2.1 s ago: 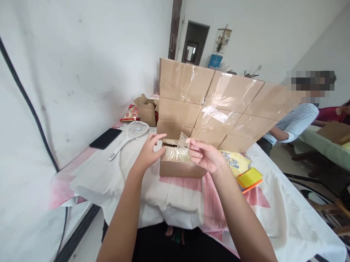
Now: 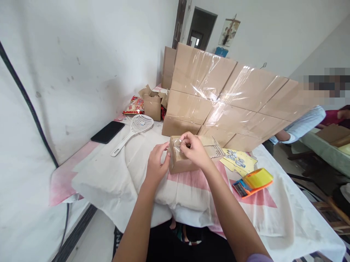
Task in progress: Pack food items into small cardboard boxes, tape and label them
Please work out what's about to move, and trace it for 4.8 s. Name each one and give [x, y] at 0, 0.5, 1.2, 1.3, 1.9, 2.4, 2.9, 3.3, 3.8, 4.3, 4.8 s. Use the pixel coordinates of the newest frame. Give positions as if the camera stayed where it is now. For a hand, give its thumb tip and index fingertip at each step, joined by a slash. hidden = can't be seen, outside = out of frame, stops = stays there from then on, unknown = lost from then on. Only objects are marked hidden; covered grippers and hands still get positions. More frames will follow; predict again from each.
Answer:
clear tape strip: [178, 144] [181, 147] [179, 146] [179, 147] [180, 144] [193, 146] stops
left hand: [168, 154]/[170, 143] [171, 157]/[179, 149] [172, 157]/[181, 152] [172, 157]/[181, 152] [172, 158]/[181, 152] [168, 157]/[177, 150] [166, 155]/[171, 149] stops
right hand: [182, 147]/[182, 142] [184, 148]/[184, 142] [180, 142]/[182, 145] [180, 142]/[181, 143] [180, 143]/[180, 136] [213, 157]/[214, 139] [245, 149]/[242, 147] [231, 159]/[232, 158] [237, 159]/[239, 157] [234, 164]/[238, 164] [238, 167]/[240, 167]

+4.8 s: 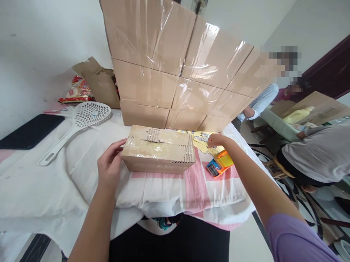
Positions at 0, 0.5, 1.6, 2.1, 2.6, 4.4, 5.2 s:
small blue and white sticker: hidden hidden hidden hidden [211, 133] [194, 153] [192, 160]
left hand: [123, 152]/[127, 141] [124, 152]/[127, 142] [124, 152]/[128, 142] [124, 152]/[128, 142] [124, 152]/[128, 142] [128, 147]/[124, 148] [131, 147]/[125, 146]
right hand: [210, 147]/[211, 147] [210, 137]/[209, 137] [213, 132]/[210, 132] [213, 134]/[211, 133] [213, 133]/[212, 132] [195, 152]/[195, 151] [194, 154]/[193, 152]

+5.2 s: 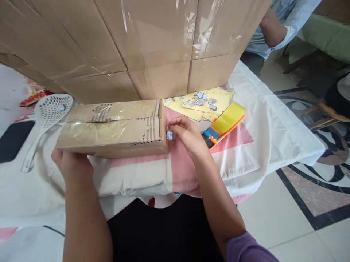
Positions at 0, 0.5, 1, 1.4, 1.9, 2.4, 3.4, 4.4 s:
small labeled cardboard box: [114, 129] [115, 129] [118, 128] [118, 128] [118, 128] [118, 128] [128, 125] [127, 124]
small blue and white sticker: [170, 135] [172, 133] [168, 155] [183, 153] [180, 148] [171, 139] [168, 133] [166, 133]
left hand: [81, 138]/[78, 138] [83, 139]/[81, 137] [149, 167]/[145, 155] [173, 157]/[179, 155] [173, 156]/[175, 157] unknown
right hand: [172, 128]/[171, 125] [173, 133]/[172, 123] [173, 152]/[170, 152] [178, 160]/[177, 158] [185, 156]/[185, 149] [178, 137]/[173, 141] [168, 138]/[165, 138] [168, 147]/[158, 148]

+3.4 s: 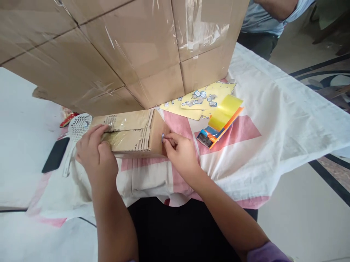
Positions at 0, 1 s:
right hand: [163, 140]/[161, 141] [163, 149]/[155, 152]

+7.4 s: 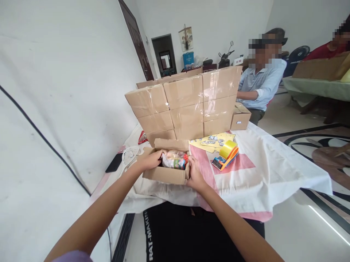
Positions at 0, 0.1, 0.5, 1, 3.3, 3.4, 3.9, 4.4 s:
small cardboard box with old tape: [167, 166] [166, 170] [166, 167] [166, 165] [181, 171] stops
orange tape dispenser with yellow roll: [226, 155] [226, 155] [226, 155] [226, 155] hidden [228, 161] [235, 176] [239, 169]
left hand: [160, 160]/[165, 157] [157, 163]/[161, 157] [179, 171]/[182, 160] [183, 163]/[183, 165] [198, 172]/[200, 160] [213, 182]/[216, 172] [230, 187]/[230, 186] [229, 187]/[227, 192]

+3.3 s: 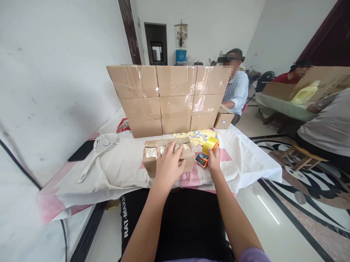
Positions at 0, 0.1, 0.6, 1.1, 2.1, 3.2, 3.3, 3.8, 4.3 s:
orange tape dispenser with yellow roll: hidden [211, 151] [217, 163] [222, 157] hidden [211, 145] stops
clear tape strip: hidden hidden hidden hidden [164, 175] [156, 179] [158, 168] [159, 146] [157, 147]
left hand: [184, 159]/[187, 148] [198, 168]/[202, 159] [211, 174]/[212, 173] [212, 173]/[209, 178] [162, 175]/[162, 172] [148, 192]/[139, 178] [140, 186]/[134, 176] [162, 165]/[160, 151] [156, 162]/[151, 150]

